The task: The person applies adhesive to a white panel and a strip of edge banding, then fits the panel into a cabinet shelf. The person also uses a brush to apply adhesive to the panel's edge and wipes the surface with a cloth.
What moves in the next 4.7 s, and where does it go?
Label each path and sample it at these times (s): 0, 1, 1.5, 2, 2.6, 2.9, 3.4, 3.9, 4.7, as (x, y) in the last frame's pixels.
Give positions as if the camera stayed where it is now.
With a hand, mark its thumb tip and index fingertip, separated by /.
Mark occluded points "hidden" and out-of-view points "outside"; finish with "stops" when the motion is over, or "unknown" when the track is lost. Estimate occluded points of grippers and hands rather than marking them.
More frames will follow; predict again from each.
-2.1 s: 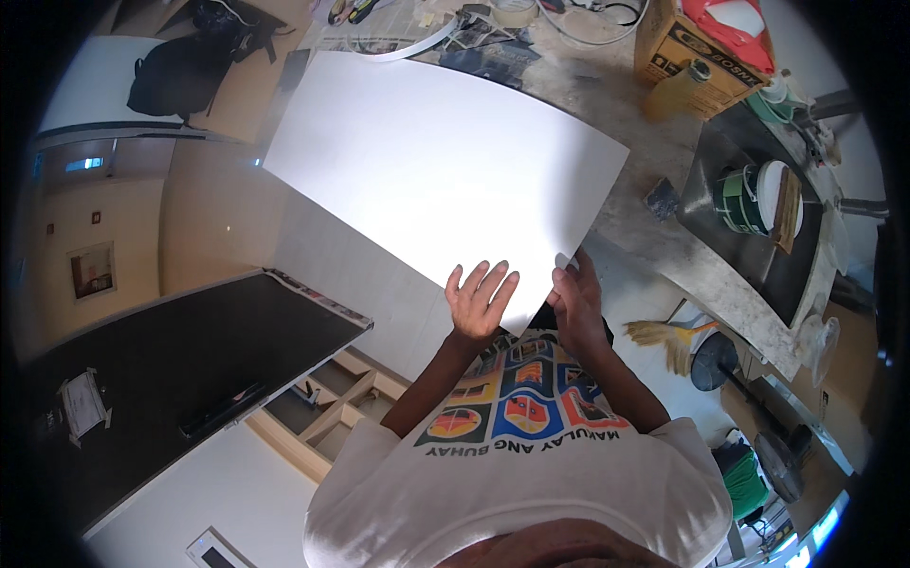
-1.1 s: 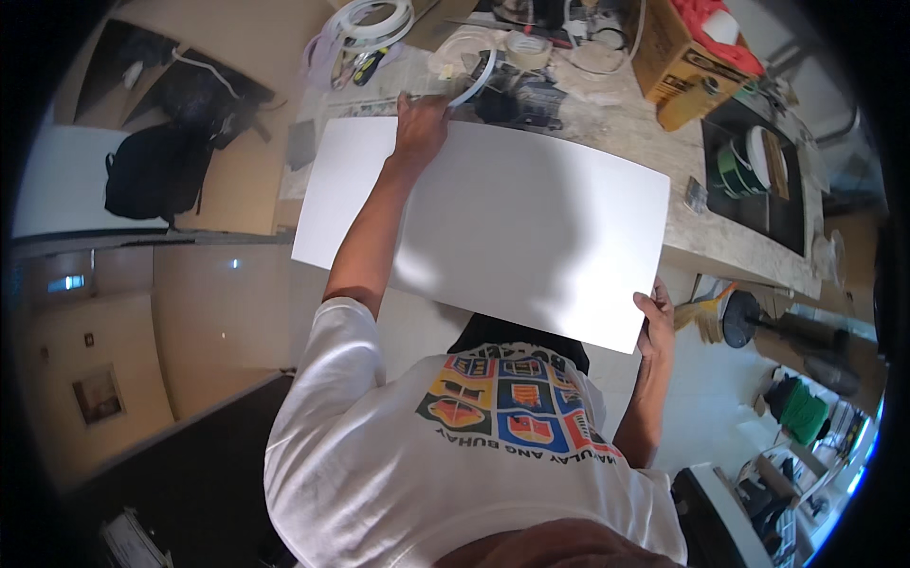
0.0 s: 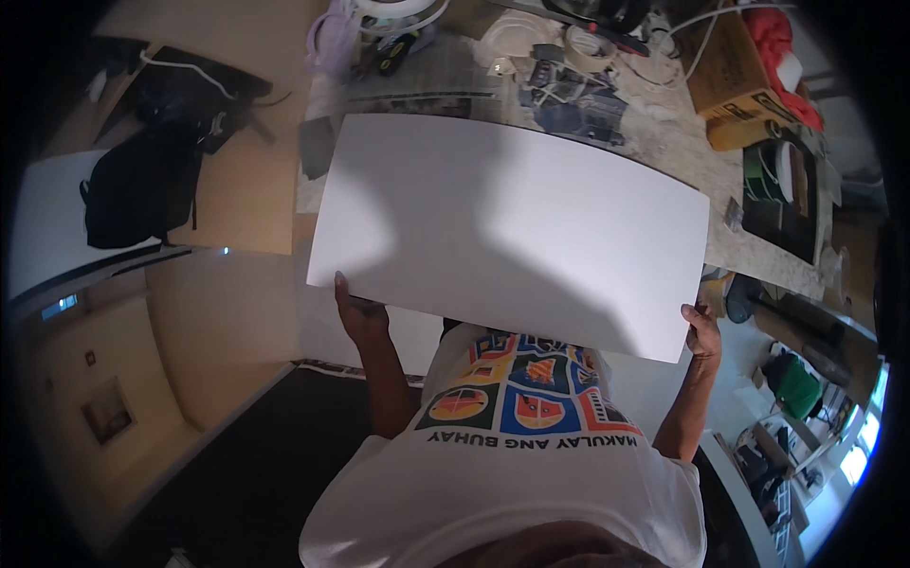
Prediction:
white rectangular panel: (515, 227) (513, 177) (524, 164) stops
short curved edge banding strip: hidden (370, 288) (376, 207) (581, 163) (605, 186) stops
left hand: (333, 281)/(341, 266) (329, 262)/(345, 260) (379, 230)/(372, 203) (585, 162)/(585, 131) (655, 165)/(649, 160) (695, 207)/(694, 222) (758, 294)/(760, 321) (744, 301)/(739, 301) (701, 290)/(697, 278)
right hand: (680, 309)/(679, 277) (659, 227)/(679, 205) (688, 270)/(701, 272) (639, 347)/(650, 351) (657, 351)/(652, 355) (717, 382)/(708, 342) (725, 378)/(720, 366) (657, 392)/(650, 390) (726, 215)/(719, 197)

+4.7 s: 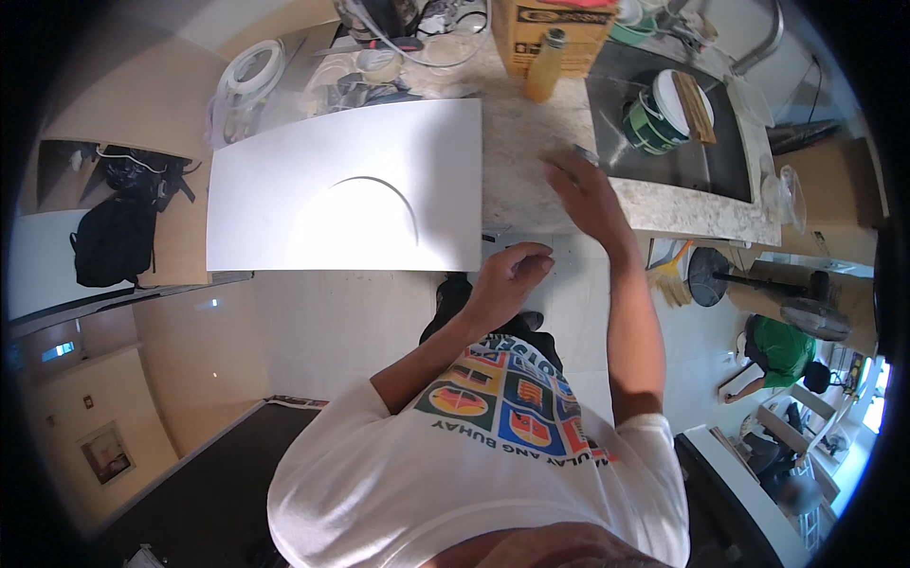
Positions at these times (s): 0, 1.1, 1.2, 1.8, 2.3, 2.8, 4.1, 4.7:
crumpled white cloth: hidden (520, 88) (533, 109) (624, 321) (640, 359) (629, 345) (628, 374) (643, 372)
left hand: (543, 266)/(543, 255) (373, 216)/(378, 210) (390, 209)/(399, 204) (634, 325)/(633, 292) (640, 360)/(637, 353) (620, 324)/(638, 329) (643, 364)/(641, 354) (648, 365)/(661, 376)
right hand: (551, 173)/(546, 159) (521, 86)/(529, 78) (541, 106)/(545, 107) (637, 337)/(619, 319) (622, 384)/(612, 368) (668, 420)/(630, 373) (589, 385)/(614, 366) (625, 387)/(642, 368)

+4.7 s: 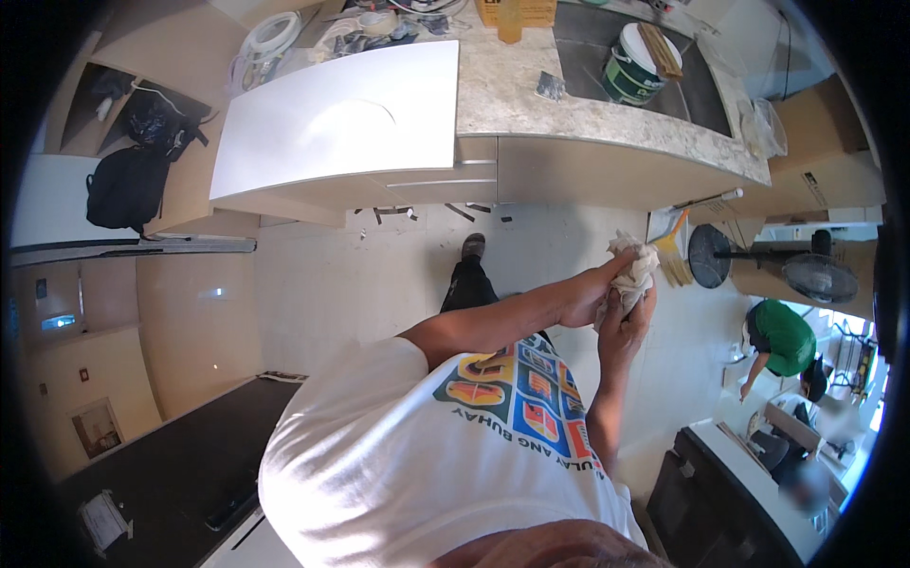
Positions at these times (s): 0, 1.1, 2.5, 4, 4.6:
crumpled white cloth: (631, 275) (499, 35) hidden hidden outside
long coiled edge banding strip: hidden hidden (607, 385) (630, 415) (658, 366)
left hand: (635, 261)/(654, 282) (285, 61)/(283, 59) (476, 345)/(490, 345) (442, 10)/(428, 1) outside
right hand: (615, 297)/(631, 273) (502, 50)/(516, 37) (568, 392)/(527, 315) (621, 390)/(607, 397) (643, 344)/(633, 350)

